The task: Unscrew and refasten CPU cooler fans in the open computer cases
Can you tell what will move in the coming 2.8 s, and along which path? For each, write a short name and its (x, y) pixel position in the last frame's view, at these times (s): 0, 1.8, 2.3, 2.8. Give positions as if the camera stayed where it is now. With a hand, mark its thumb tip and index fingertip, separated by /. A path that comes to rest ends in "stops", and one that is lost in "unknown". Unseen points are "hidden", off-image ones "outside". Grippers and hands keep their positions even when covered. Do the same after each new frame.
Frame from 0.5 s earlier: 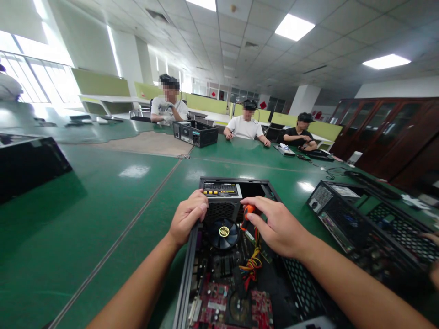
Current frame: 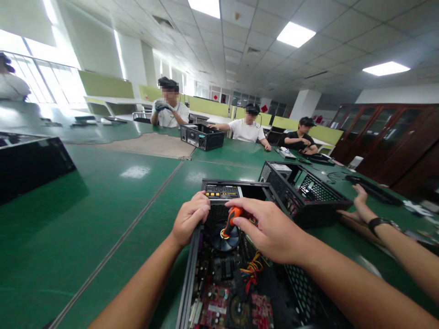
orange-handled screwdriver: (233, 218) hidden (206, 255) (240, 267)
open computer case with red motherboard: (244, 260) hidden (52, 209) (52, 209)

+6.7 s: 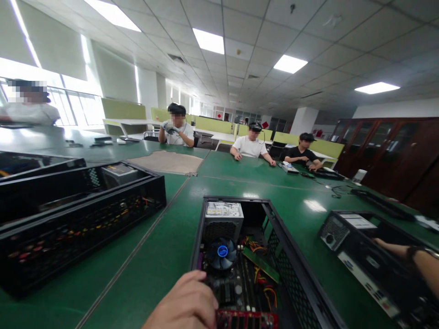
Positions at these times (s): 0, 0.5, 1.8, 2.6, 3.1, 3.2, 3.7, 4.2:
orange-handled screwdriver: hidden hidden hidden (309, 297) (257, 247) (255, 246) (252, 251) (247, 250)
open computer case with turquoise fan: (377, 263) (377, 263) (294, 211) (257, 248) (246, 273) stops

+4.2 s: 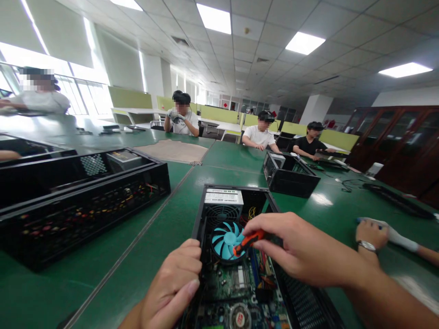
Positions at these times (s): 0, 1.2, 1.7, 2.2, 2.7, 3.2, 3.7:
orange-handled screwdriver: (248, 241) (216, 248) outside hidden hidden hidden hidden
open computer case with black fan: (289, 175) (289, 175) (289, 175) (289, 175) (289, 175) (289, 175) (277, 196)
open computer case with turquoise fan: (247, 261) (247, 261) (247, 261) (241, 201) (237, 153) stops
right hand: (258, 246)/(242, 243) (213, 255)/(219, 250) (357, 314)/(349, 309) unknown

